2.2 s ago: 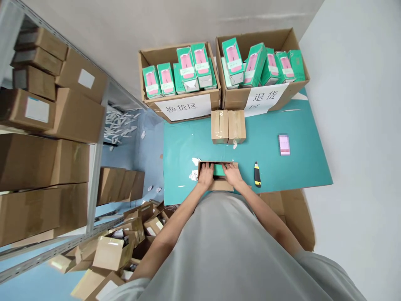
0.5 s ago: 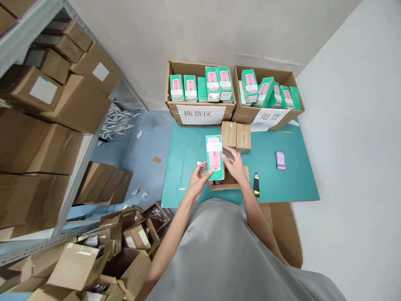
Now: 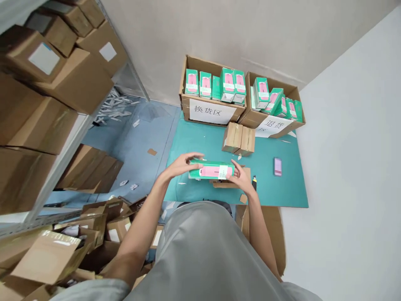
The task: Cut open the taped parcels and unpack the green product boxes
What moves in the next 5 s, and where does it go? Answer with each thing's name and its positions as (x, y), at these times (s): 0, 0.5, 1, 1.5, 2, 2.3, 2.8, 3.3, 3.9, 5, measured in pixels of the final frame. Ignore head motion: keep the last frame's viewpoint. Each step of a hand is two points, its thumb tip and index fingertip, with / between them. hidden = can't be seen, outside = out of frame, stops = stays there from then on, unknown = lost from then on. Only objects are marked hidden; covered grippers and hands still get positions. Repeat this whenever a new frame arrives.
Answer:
green product box: (212, 171) (204, 160) (202, 162) (214, 160) (210, 160) (206, 159) (215, 159) (213, 160) (211, 160) (215, 164)
left hand: (204, 166)/(204, 156) (203, 164)/(199, 155) (207, 173)/(201, 164) (204, 174)/(206, 167) (207, 176)/(202, 163) (208, 176)/(196, 160) (202, 172)/(195, 162) (208, 178)/(208, 166) (213, 179)/(203, 161) (210, 176)/(206, 169)
right hand: (225, 175)/(227, 160) (204, 178)/(209, 169) (201, 183)/(211, 169) (222, 175)/(220, 169) (219, 176)/(216, 173) (213, 178)/(218, 169) (219, 174)/(219, 169) (219, 174)/(213, 173) (208, 175)/(214, 168) (218, 174)/(220, 171)

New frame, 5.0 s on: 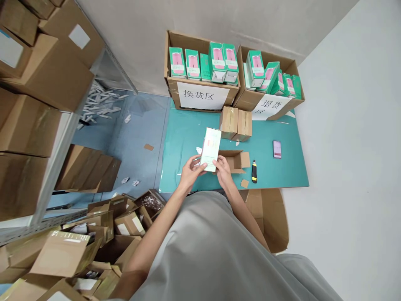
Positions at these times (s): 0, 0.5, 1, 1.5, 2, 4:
green product box: (211, 150) (204, 150) (206, 150) (211, 151) (228, 147) (233, 153)
left hand: (206, 163)/(202, 156) (192, 162)/(197, 158) (204, 168)/(194, 157) (208, 167)/(202, 162) (223, 164)/(213, 159) unknown
right hand: (215, 160)/(216, 157) (210, 155)/(213, 152) (203, 152)/(215, 139) (214, 153)/(220, 141) (232, 148)/(235, 138) (231, 173)/(232, 167)

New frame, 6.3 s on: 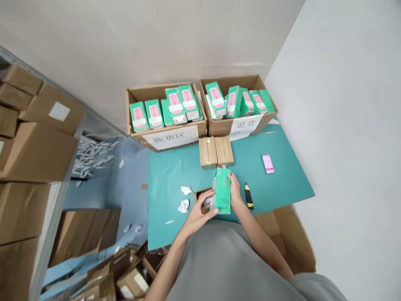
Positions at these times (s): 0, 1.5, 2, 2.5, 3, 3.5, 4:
green product box: (221, 191) (162, 104) stops
open cardboard parcel: (206, 201) (206, 201) (206, 201) (206, 201) (214, 199) stops
crumpled white paper wad: (186, 190) (186, 190) (186, 190) (188, 189) (184, 191) (221, 191) (207, 196)
crumpled white paper wad: (184, 206) (184, 206) (184, 206) (189, 198) (185, 197) (219, 194) (196, 195)
left hand: (219, 208)/(216, 193) (159, 118)/(157, 117) (180, 192)/(175, 190) (193, 202)/(183, 189) (190, 197)/(186, 188) (213, 201)/(222, 199) (204, 204)/(195, 193)
right hand: (228, 173)/(224, 170) (159, 126)/(162, 121) (210, 168)/(211, 169) (222, 181)/(221, 178) (233, 188)/(231, 184) (236, 187)/(234, 183) (244, 211)/(241, 207)

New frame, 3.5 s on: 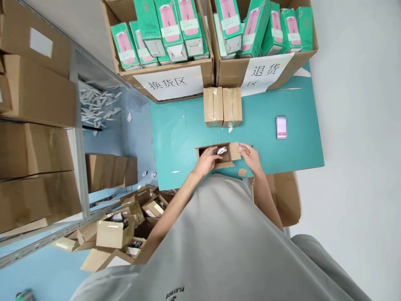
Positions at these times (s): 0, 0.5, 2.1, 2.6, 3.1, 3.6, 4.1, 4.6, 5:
open cardboard parcel: (216, 156) (216, 156) (169, 195) outside outside hidden hidden hidden hidden
crumpled white paper wad: (222, 150) (210, 156) (210, 156) (210, 156) hidden hidden hidden hidden hidden
crumpled white paper wad: (220, 153) (201, 155) (201, 155) (201, 155) hidden hidden hidden hidden hidden
small brown cardboard scrap: (242, 172) (243, 171) (167, 193) (167, 193) hidden hidden hidden hidden hidden
taped cardboard parcel with white labels: (232, 106) (232, 106) (232, 106) (232, 106) (232, 106) (232, 106) (232, 106) (233, 105) (238, 122)
left hand: (213, 159)/(222, 158) (204, 160)/(195, 149) (154, 217)/(159, 212) outside (125, 254)/(128, 247) (178, 179)/(179, 173) (221, 148)/(219, 145) (217, 151)/(215, 148) (207, 160)/(207, 156)
right hand: (238, 148)/(237, 144) (244, 172)/(241, 168) (178, 182)/(178, 180) (88, 287)/(98, 274) (133, 242)/(139, 244) (202, 166)/(199, 169) (225, 129)/(230, 121) (225, 121)/(233, 112) (232, 139)/(240, 130)

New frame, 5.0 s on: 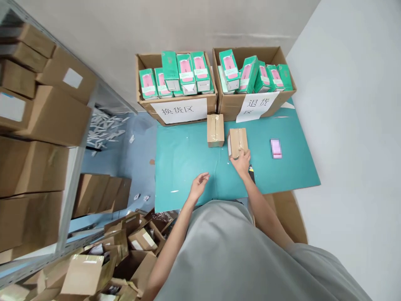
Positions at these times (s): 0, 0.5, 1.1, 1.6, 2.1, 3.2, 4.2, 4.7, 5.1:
taped cardboard parcel with white labels: (238, 143) (208, 185) (212, 183) (212, 182) stops
left hand: (209, 177)/(209, 174) (200, 181)/(198, 172) unknown
right hand: (232, 158)/(239, 150) (222, 200)/(217, 181) (223, 194)/(223, 185) (228, 182)/(226, 182) (226, 189)/(225, 185) (226, 185)/(226, 180) (228, 181)/(227, 181) (230, 181)/(227, 181) (225, 187)/(225, 183)

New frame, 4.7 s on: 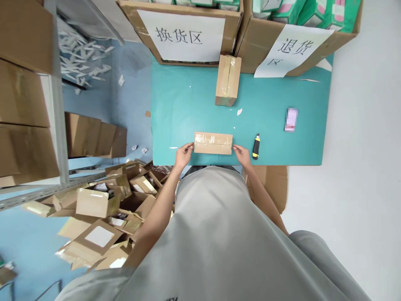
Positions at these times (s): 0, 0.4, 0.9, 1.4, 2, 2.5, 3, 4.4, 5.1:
taped cardboard parcel with white labels: (213, 143) (213, 141) (214, 144) (214, 142) (221, 145) (230, 148) (209, 143) (213, 135) (226, 136)
left hand: (192, 146)/(195, 143) (198, 152)/(198, 146) (196, 149)/(198, 150) (198, 147)/(195, 144) (208, 143)/(206, 143) (240, 152)/(243, 152) (192, 140)/(193, 141) (198, 140)/(198, 135) (233, 149)/(230, 140)
right hand: (233, 146)/(230, 146) (226, 152)/(226, 148) (226, 149)/(226, 148) (228, 148)/(228, 144) (236, 147)/(234, 148) unknown

